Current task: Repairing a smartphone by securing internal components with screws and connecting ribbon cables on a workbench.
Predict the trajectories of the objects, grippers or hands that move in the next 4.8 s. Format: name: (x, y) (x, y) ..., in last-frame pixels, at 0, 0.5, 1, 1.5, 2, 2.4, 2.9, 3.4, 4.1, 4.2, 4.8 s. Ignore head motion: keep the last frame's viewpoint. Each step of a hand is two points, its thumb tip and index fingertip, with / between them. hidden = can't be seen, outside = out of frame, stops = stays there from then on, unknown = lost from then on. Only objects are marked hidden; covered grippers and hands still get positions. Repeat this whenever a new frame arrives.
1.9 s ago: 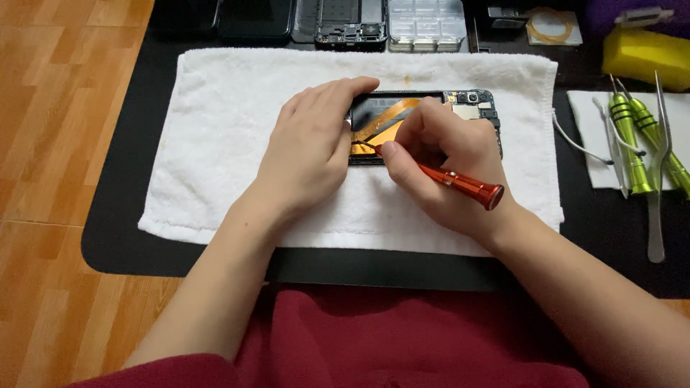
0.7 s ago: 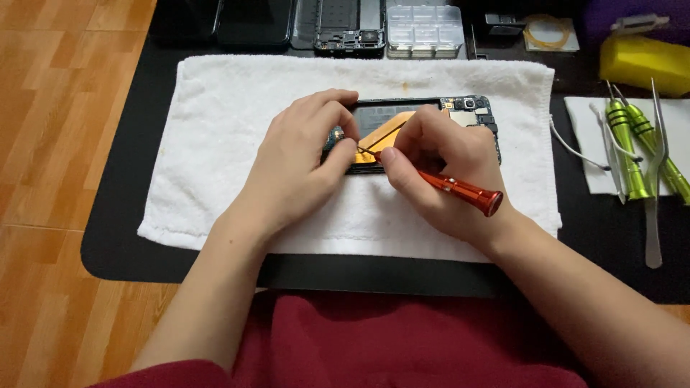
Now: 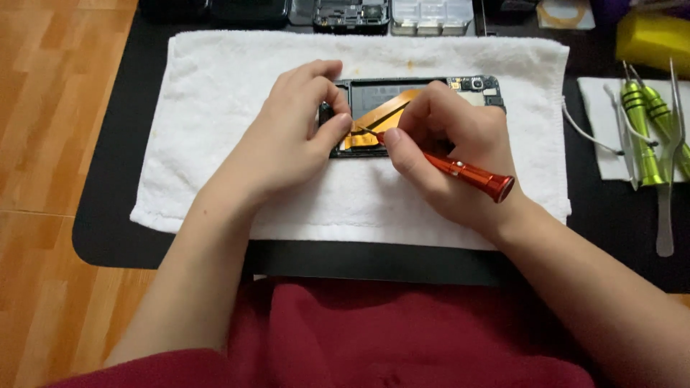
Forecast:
red precision screwdriver: (451, 167) (449, 169) (509, 118) (538, 104) (532, 159) stops
opened smartphone with orange ribbon cables: (412, 116) (413, 116) (410, 114) (412, 109) (408, 86) (405, 86) (406, 85) (410, 85) (410, 89) stops
left hand: (343, 121)/(343, 119) (344, 117)/(344, 93) (348, 113)/(359, 67) (345, 154)/(342, 51) (339, 113)/(366, 13) (339, 103)/(354, 6) (339, 79)/(347, 5) (338, 78)/(351, 9) stops
right hand: (388, 132)/(413, 140) (386, 136)/(410, 144) (459, 77)/(451, 70) (547, 101)/(514, 79) (433, 73)/(421, 65) (357, 75)/(357, 66) (355, 74)/(354, 74) (357, 70)/(364, 80) (358, 81)/(358, 31) stops

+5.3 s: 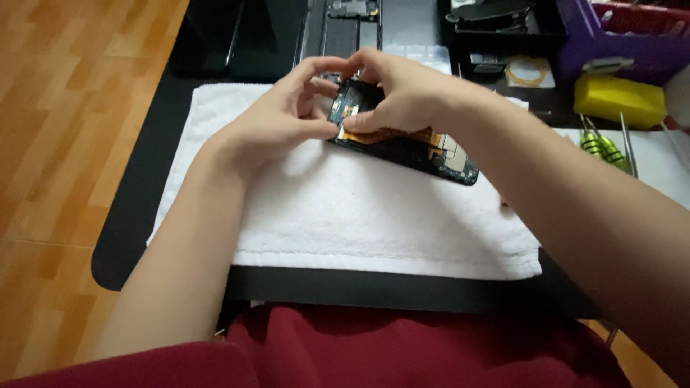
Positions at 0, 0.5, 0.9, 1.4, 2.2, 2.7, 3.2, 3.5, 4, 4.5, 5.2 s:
left hand: (335, 132)/(352, 70) (332, 130)/(336, 53) (334, 120)/(345, 65) (335, 96)/(341, 83) (314, 72)/(341, 93) (298, 61)/(340, 90) (329, 132)/(348, 79) (326, 138)/(358, 86) (322, 137)/(366, 75) (329, 164)/(346, 151) (325, 171)/(343, 152)
right hand: (346, 125)/(343, 72) (346, 120)/(347, 74) (349, 116)/(343, 77) (329, 165)/(350, 88) (364, 144)/(368, 96) (420, 116)/(402, 98) (419, 115)/(404, 110) (417, 115)/(402, 111) (509, 60)/(499, 38) (446, 175)/(437, 155) (435, 145)/(431, 134)

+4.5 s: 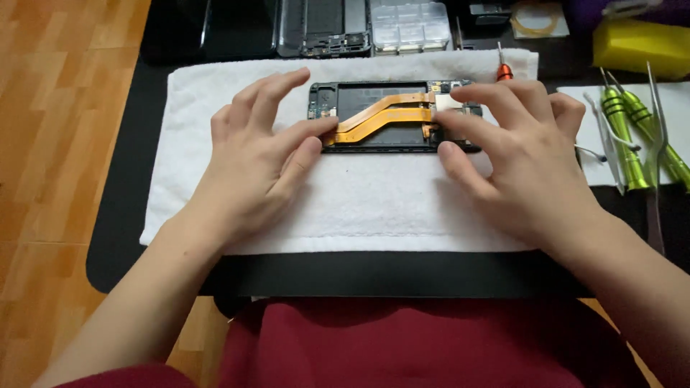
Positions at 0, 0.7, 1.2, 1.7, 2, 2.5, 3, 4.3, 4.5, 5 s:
left hand: (315, 144)/(335, 128) (312, 152)/(331, 129) (310, 159)/(331, 150) (308, 148)/(333, 129) (317, 149)/(338, 126) (307, 154)/(332, 145) (306, 152)/(336, 140) (330, 141)/(350, 125) (324, 146)/(343, 126) (318, 158)/(339, 126)
right hand: (447, 147)/(437, 125) (434, 114)/(429, 102) (432, 137)/(427, 140) (428, 127)/(424, 108) (439, 132)/(419, 109) (439, 129)/(429, 131) (482, 71)/(485, 41) (475, 129)/(455, 84) (435, 161)/(426, 107) (445, 146)/(430, 105)

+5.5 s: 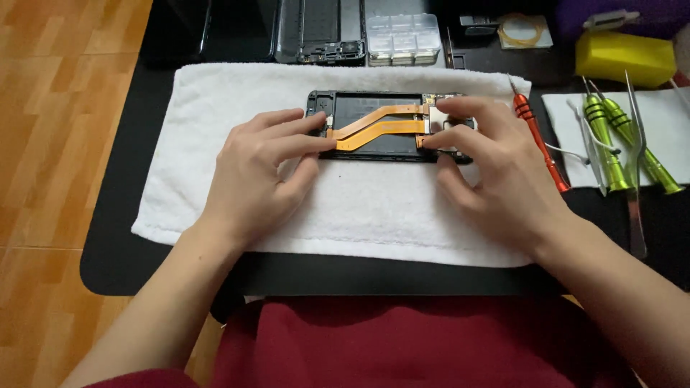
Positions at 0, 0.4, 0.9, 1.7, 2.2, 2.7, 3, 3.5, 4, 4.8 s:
left hand: (312, 158)/(334, 142) (308, 154)/(333, 145) (308, 148)/(332, 142) (295, 156)/(322, 148) (301, 151)/(316, 128) (339, 164)/(328, 116) (340, 166)/(329, 120) (340, 169)/(330, 125) (335, 171)/(329, 125) (341, 168)/(328, 122)
right hand: (441, 161)/(426, 146) (444, 160)/(428, 141) (421, 163)/(422, 113) (422, 163)/(420, 117) stops

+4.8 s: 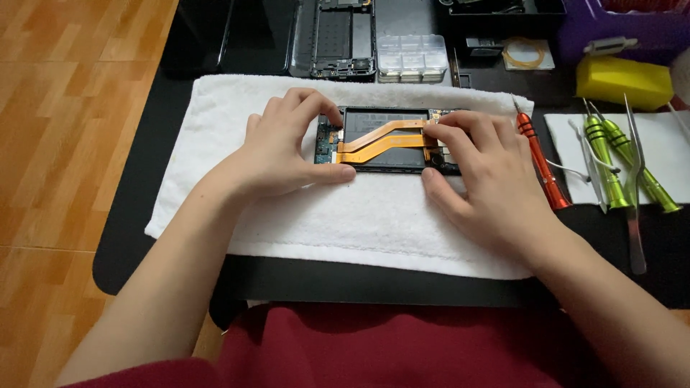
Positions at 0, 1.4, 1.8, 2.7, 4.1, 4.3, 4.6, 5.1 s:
left hand: (349, 176)/(338, 131) (350, 175)/(337, 127) (349, 175)/(338, 127) (361, 172)/(337, 127) (362, 169)/(339, 128) stops

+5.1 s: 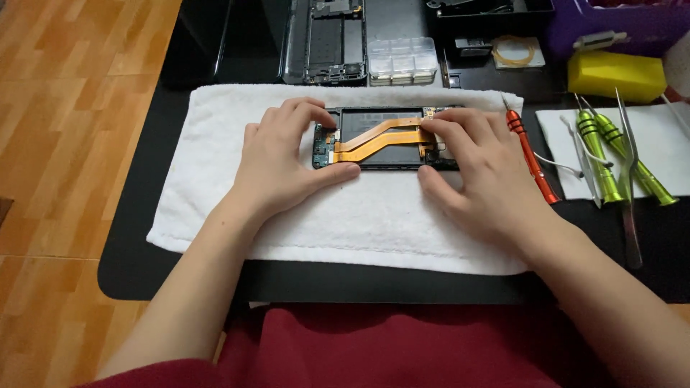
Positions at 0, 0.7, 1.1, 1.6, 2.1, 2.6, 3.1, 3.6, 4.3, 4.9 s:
left hand: (356, 170)/(332, 133) (327, 143)/(328, 126) (329, 141)/(319, 110) (331, 154)/(325, 113) (331, 155)/(327, 115) (330, 165)/(326, 116) (322, 167)/(330, 114) (330, 152)/(327, 113) (327, 143)/(335, 114) (330, 148)/(337, 116)
right hand: (425, 169)/(422, 125) (429, 166)/(427, 144) (431, 162)/(430, 148) (434, 160)/(424, 141) (434, 156)/(430, 152) (435, 177)/(425, 147) (436, 155)/(432, 155) (424, 154)/(423, 123) (423, 157)/(420, 130) (428, 162)/(423, 137)

